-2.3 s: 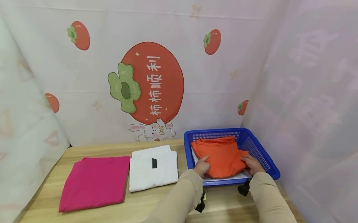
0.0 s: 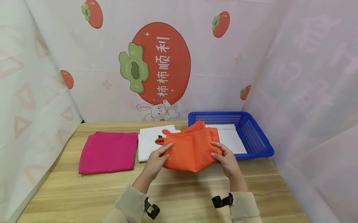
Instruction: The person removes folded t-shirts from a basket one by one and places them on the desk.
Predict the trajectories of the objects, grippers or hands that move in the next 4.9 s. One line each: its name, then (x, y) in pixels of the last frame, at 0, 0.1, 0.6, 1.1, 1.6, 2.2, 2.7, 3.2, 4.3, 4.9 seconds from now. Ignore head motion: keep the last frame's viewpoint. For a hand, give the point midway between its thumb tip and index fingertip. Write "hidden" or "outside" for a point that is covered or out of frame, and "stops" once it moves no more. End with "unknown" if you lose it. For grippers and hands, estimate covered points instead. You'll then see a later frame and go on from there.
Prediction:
orange folded t-shirt: (189, 149) (187, 151) (164, 162) (135, 175) (113, 191) (104, 200) (104, 203) (107, 194) stops
left hand: (172, 150) (167, 152) (142, 163) (109, 177) (83, 196) (73, 209) (75, 215) (68, 205) (135, 166) (159, 154)
right hand: (211, 149) (207, 151) (187, 162) (158, 174) (137, 193) (131, 205) (132, 210) (139, 204) (178, 170) (204, 159)

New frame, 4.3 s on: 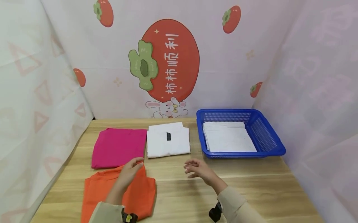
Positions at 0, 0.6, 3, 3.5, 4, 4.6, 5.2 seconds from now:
left hand: (143, 161) (167, 151) (215, 149) unknown
right hand: (186, 167) (212, 157) (249, 146) (251, 146) (249, 143) (248, 140) (253, 134)

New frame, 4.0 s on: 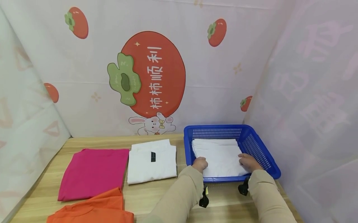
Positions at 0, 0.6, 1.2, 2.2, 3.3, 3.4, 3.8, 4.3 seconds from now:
plain white folded t-shirt: (219, 157) (220, 157) (223, 156) (193, 162) (148, 196) (148, 199) (155, 212) (158, 216)
left hand: (206, 164) (207, 160) (207, 154) (174, 158) (128, 198) (128, 201) (135, 213) (135, 222)
right hand: (241, 161) (240, 158) (244, 153) (219, 157) (174, 189) (174, 192) (180, 207) (185, 218)

